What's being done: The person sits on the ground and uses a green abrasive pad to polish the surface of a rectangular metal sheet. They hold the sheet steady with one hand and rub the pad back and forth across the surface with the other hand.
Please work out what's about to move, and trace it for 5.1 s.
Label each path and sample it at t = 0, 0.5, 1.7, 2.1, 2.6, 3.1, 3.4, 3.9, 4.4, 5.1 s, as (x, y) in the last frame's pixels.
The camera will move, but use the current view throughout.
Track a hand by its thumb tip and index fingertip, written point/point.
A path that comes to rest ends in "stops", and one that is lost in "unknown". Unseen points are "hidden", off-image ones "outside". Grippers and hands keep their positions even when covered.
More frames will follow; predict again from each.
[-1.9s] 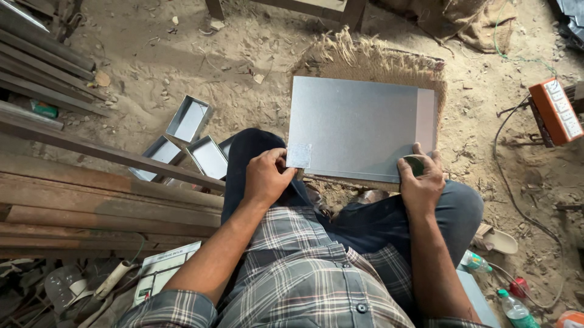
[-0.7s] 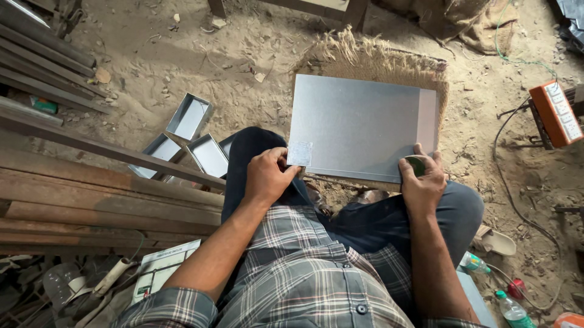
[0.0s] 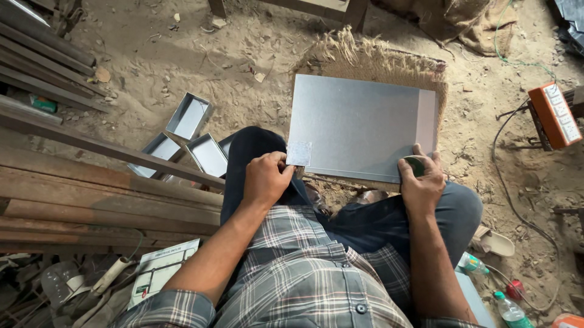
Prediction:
round green abrasive disc: (413, 167) (413, 167) (396, 167) (335, 159) (312, 141) (317, 162) (313, 139) (313, 169) (311, 155) (303, 134)
left hand: (294, 163)/(288, 160) (293, 162)/(287, 160) (296, 145)/(289, 142) (295, 152)/(288, 148) stops
right hand: (403, 162)/(407, 160) (402, 162)/(407, 158) (386, 163)/(389, 161) (331, 158)/(340, 141) (306, 141)/(313, 127) (311, 161)/(315, 150) (309, 140)/(317, 127) (310, 168)/(313, 159) (306, 155)/(312, 145) (302, 136)/(299, 124)

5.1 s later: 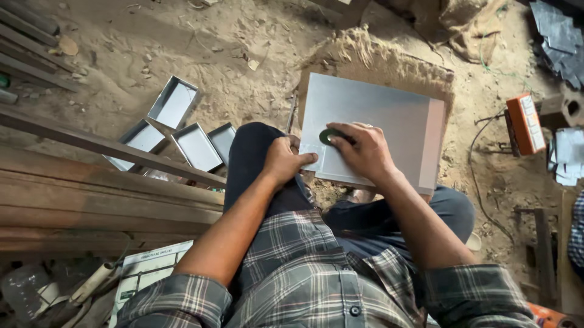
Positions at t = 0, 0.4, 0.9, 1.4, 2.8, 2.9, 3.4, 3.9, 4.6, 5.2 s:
large rectangular grey metal sheet: (365, 131) (362, 129) (363, 131) (363, 132) (366, 132) (365, 131) (368, 130) (377, 134) (406, 136) (381, 120)
small square metal piece: (310, 158) (306, 158) (306, 158) (307, 159) (311, 158) (312, 156) (312, 156) (317, 158) (301, 160) (322, 136)
round green abrasive disc: (332, 137) (301, 134) (300, 135) (304, 136) (340, 143) (344, 140) (337, 161) (352, 209) hidden hidden
left hand: (317, 157)/(305, 150) (313, 155)/(306, 149) (314, 156)/(307, 153) (314, 158)/(307, 152) (316, 157)/(306, 154) (316, 155)/(310, 150) (318, 155)/(312, 153) (321, 152)/(320, 154) (300, 157)/(302, 161) (324, 134)/(322, 138)
right hand: (332, 139)/(328, 125) (304, 135)/(300, 124) (305, 137)/(300, 124) (309, 140)/(306, 129) (339, 144)/(342, 130) (348, 147)/(352, 122) (333, 166)/(337, 152) (357, 202)/(351, 195) (415, 172)/(413, 185) (410, 166)/(420, 151)

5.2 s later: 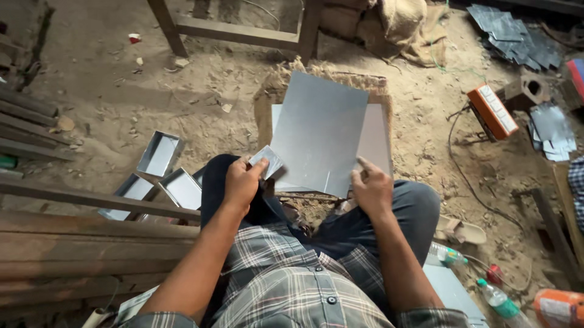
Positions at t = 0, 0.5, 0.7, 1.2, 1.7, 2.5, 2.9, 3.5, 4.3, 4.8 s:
large rectangular grey metal sheet: (319, 137) (296, 136) (295, 135) (293, 132) (295, 132) (298, 129) stops
small square metal piece: (266, 162) (254, 177) (252, 174) (256, 171) (263, 175) (270, 172) stops
left hand: (265, 159)/(267, 164) (254, 174)/(255, 180) (256, 176)/(251, 172) (261, 174)/(255, 162) (260, 174)/(255, 179) (261, 171)/(260, 169) (261, 173)/(262, 169) (262, 175)/(257, 168) (267, 190)/(260, 159) (266, 188)/(261, 163)
right hand: (354, 172)/(361, 157) (343, 174)/(346, 146) (343, 170)/(347, 149) (345, 163)/(348, 155) stops

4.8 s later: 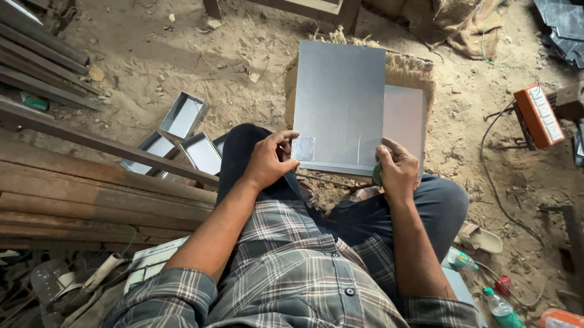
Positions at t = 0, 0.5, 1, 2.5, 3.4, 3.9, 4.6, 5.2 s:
left hand: (297, 161)/(297, 135) (295, 159)/(295, 132) (292, 159)/(294, 131) (296, 160)/(292, 129) (296, 160)/(288, 125) (296, 158)/(289, 148) (292, 151)/(284, 152) (295, 154)/(292, 123)

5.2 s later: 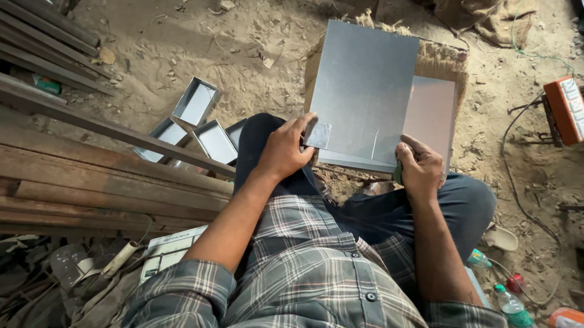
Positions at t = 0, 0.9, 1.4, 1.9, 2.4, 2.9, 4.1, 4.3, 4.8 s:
large rectangular grey metal sheet: (363, 92) (361, 93) (355, 93) (349, 88) stops
round green abrasive disc: (399, 174) (398, 172) (406, 170) (358, 180) (342, 146) (334, 136) (342, 126) (335, 129) (327, 104)
left hand: (313, 147)/(311, 114) (314, 150)/(312, 114) (299, 149)/(300, 128) (312, 132)/(295, 127) (310, 134)/(299, 136) stops
right hand: (401, 145)/(404, 135) (401, 144)/(406, 133) (412, 144)/(417, 132) (355, 186)/(362, 157) (339, 148)/(352, 132) (336, 140)/(342, 123) (337, 129)/(341, 111) (334, 129)/(343, 111) (331, 106)/(332, 89)

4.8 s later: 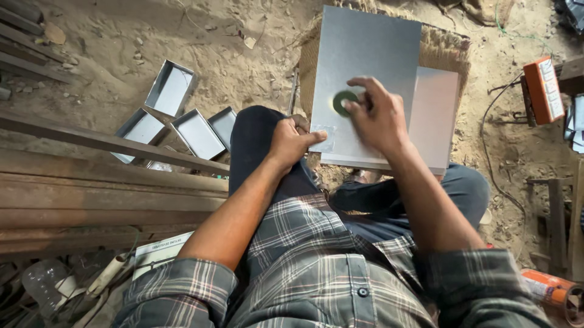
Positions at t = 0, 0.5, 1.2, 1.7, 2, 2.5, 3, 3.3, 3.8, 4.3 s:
large rectangular grey metal sheet: (365, 86) (362, 86) (370, 87) (376, 87) (377, 88) (376, 88) (373, 88) (374, 87) (376, 88) (378, 89)
small square metal piece: (321, 139) (321, 139) (325, 140) (328, 139) (328, 140) (328, 140) (328, 139) (328, 139) (329, 139) (334, 139)
round green abrasive disc: (345, 103) (321, 95) (365, 159) (358, 175) (358, 175) (358, 175) (356, 171) (356, 170) (356, 170) (362, 170)
left hand: (325, 135)/(312, 133) (324, 135)/(312, 135) (327, 137)/(313, 136) (331, 137)/(320, 134) (332, 140)/(319, 135) (333, 139)/(318, 132) (332, 135)/(314, 133) (332, 136)/(314, 133) (332, 135)/(314, 132) (327, 157)/(316, 127)
right hand: (349, 105)/(350, 87) (320, 101)/(311, 93) (368, 153)/(363, 136) (348, 173)/(343, 147) (349, 171)/(343, 148) (348, 170)/(344, 148) (349, 169)/(343, 143) (347, 172)/(342, 143) (349, 171)/(344, 144) (354, 171)/(349, 141)

